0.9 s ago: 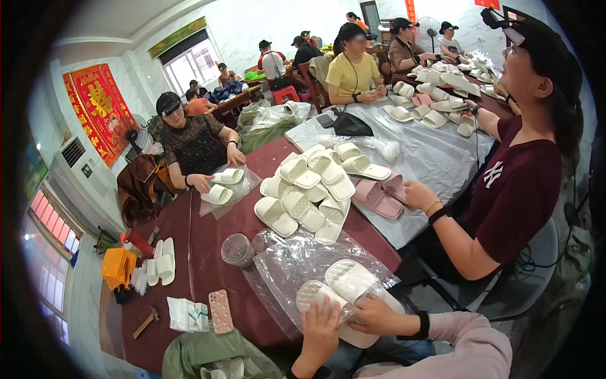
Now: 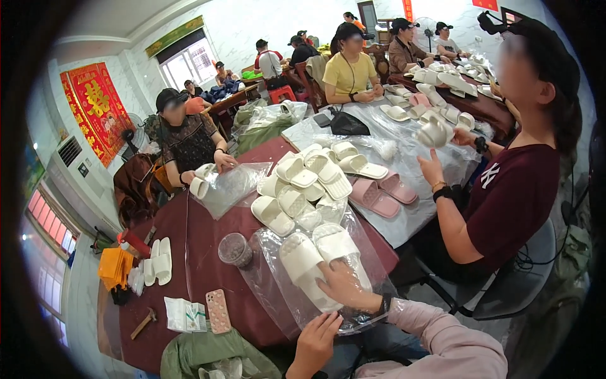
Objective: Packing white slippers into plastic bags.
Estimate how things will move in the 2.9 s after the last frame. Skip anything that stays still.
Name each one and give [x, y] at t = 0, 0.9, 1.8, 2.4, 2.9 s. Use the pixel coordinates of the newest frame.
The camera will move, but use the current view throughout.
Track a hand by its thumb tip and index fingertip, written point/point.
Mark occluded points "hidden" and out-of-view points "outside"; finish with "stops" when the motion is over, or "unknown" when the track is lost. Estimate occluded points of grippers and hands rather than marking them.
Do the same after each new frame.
pair of white slippers: [324, 265] [295, 289] [264, 352] outside outside
clear plastic bag: [329, 273] [294, 294] [280, 344] outside outside
left hand: [336, 331]/[341, 317] [316, 316]/[318, 303] [312, 373]/[294, 365] [312, 366]/[296, 358] [326, 319]/[313, 302]
right hand: [318, 280]/[321, 266] [354, 346]/[357, 323] [302, 319]/[292, 319] [273, 342]/[262, 329] [324, 263]/[322, 248]

